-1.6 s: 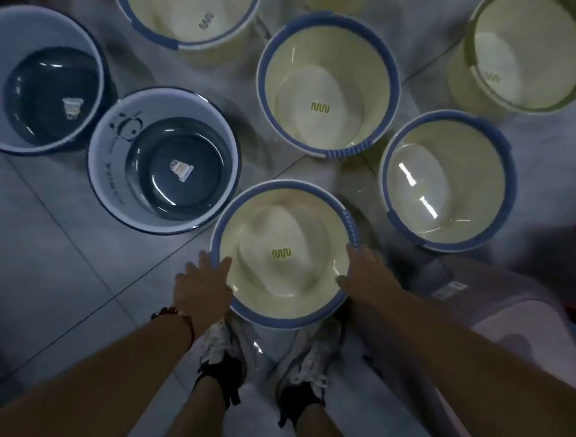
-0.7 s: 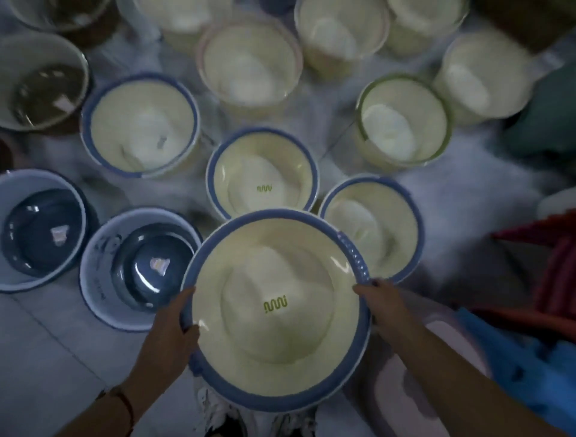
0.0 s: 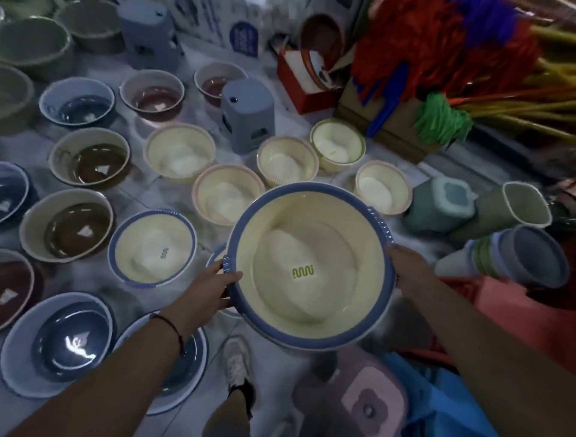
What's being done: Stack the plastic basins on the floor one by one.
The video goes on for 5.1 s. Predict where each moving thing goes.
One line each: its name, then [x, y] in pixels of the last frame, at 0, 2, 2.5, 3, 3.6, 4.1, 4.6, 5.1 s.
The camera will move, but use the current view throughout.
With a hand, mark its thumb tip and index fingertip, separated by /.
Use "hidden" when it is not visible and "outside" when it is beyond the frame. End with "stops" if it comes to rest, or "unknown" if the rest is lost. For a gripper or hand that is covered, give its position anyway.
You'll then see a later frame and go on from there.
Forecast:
cream basin with blue rim and green logo: [309, 266] [326, 297] [329, 298] [320, 290] [315, 292] stops
cream basin with blue rim and green logo: [217, 259] [217, 259] [217, 259] [217, 259] [217, 259] [217, 259] [217, 259] [238, 274]
left hand: [241, 274]/[241, 263] [287, 306]/[279, 305] [290, 305]/[285, 306] [287, 304]/[281, 305] [287, 301]/[280, 305] [276, 288]/[260, 269] [248, 312]/[232, 302] [244, 301]/[230, 293]
right hand: [384, 248]/[378, 256] [356, 277]/[357, 277] [362, 281]/[364, 282] [351, 273]/[351, 272] [340, 275]/[340, 265] [309, 275]/[302, 254] [261, 306]/[254, 287] [253, 302]/[256, 304]

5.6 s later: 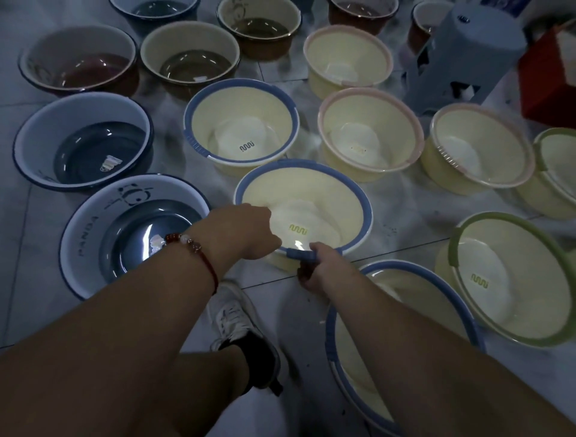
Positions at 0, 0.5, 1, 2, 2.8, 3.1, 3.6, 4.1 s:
cream basin with blue rim and green logo: [304, 213] [368, 216] [458, 297] [395, 309] [376, 308] stops
left hand: [279, 235]/[266, 214] [298, 224]/[285, 200] [381, 252]/[375, 249] [338, 299]/[332, 297] [442, 279]/[443, 246] [511, 282]/[517, 228] [468, 293]/[468, 243] [478, 289]/[477, 254]
right hand: [301, 241]/[306, 257] [436, 247]/[443, 251] outside/[564, 332] [475, 349]/[476, 340] [491, 306]/[500, 281] [562, 296]/outside [533, 318]/[553, 291] [510, 317]/[518, 328]

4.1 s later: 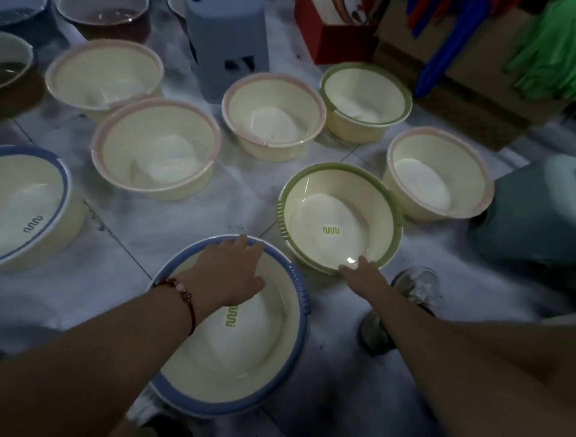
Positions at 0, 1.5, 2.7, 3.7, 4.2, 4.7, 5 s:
cream basin with green rim: [340, 218] [253, 218] [228, 300] [231, 294] [243, 294] stops
left hand: [267, 274]/[262, 236] [164, 252]/[166, 270] [152, 360]/[142, 362] [157, 345]/[145, 343] [148, 316]/[127, 264] outside outside
right hand: [338, 264]/[356, 263] [305, 254]/[310, 258] [293, 317]/[304, 297] [286, 313]/[290, 280] [231, 294]/[237, 239] [79, 293]/[59, 232] [10, 294]/[3, 249]

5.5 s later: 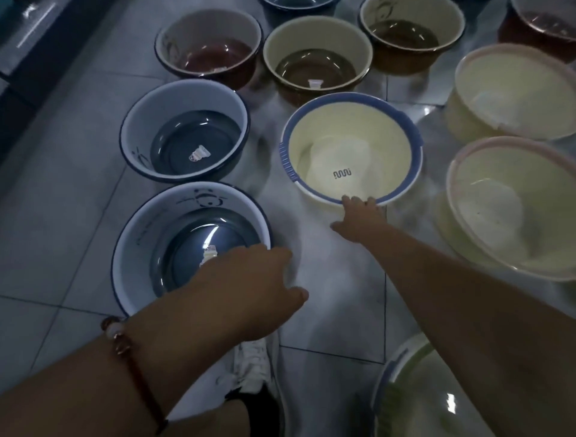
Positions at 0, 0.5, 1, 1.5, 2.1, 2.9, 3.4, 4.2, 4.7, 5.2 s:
cream basin with blue rim and dark logo: [351, 150] [347, 196] [369, 222] [509, 298] outside [476, 432] [434, 395] [428, 392] stops
cream basin with pink rim: [513, 209] [513, 209] [513, 209] [513, 209] [513, 209] [513, 209] [513, 209] [513, 209] [513, 209] [529, 228]
left hand: [310, 285]/[293, 251] [335, 291]/[315, 256] [342, 295]/[327, 266] [434, 338]/[371, 265] outside/[452, 419] outside/[434, 428] [389, 414]/[379, 378] outside [552, 299]/[531, 275] [533, 305]/[512, 284]
right hand: [331, 223]/[346, 205] [374, 247]/[375, 248] [408, 254]/[416, 259] outside outside outside outside outside [536, 284]/[550, 261] [540, 279]/[542, 281]

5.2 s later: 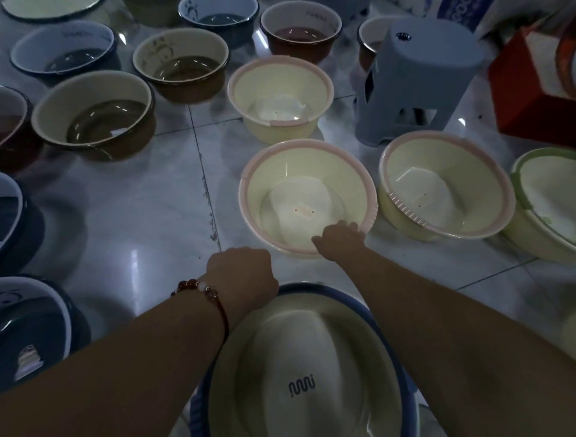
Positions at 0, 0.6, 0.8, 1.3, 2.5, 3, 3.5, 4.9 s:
cream basin with pink rim: [308, 197] [305, 198] [310, 204] [348, 241] outside [323, 386] [357, 302] [508, 264]
left hand: [270, 271]/[265, 258] [252, 275]/[247, 259] [242, 275]/[236, 257] [231, 283]/[215, 255] outside [249, 397]/[214, 359] [296, 330]/[265, 317] outside
right hand: [319, 236]/[329, 236] [328, 229]/[331, 236] [337, 227]/[335, 230] [398, 252]/[396, 259] outside [421, 423]/[444, 395] [432, 361]/[450, 345] outside

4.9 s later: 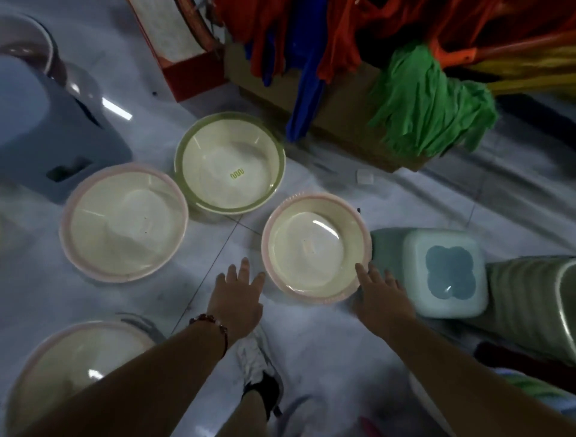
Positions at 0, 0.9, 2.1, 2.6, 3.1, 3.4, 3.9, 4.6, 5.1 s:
cream basin with pink rim: [316, 247] [307, 245] [69, 432] [116, 390] [163, 365] stops
left hand: [263, 298]/[261, 264] [265, 273]/[250, 258] outside [158, 428]/[165, 427] [190, 405]/[203, 412] [186, 386]/[154, 400] [214, 281]/[172, 287] [204, 285]/[172, 284] [208, 275]/[175, 275]
right hand: [354, 293]/[360, 259] [352, 257]/[351, 258] [102, 342]/[95, 345] [124, 328]/[128, 320] [179, 301]/[185, 301] [181, 290]/[160, 279] [228, 217]/[204, 198] [249, 211]/[246, 194] [261, 179]/[261, 186]

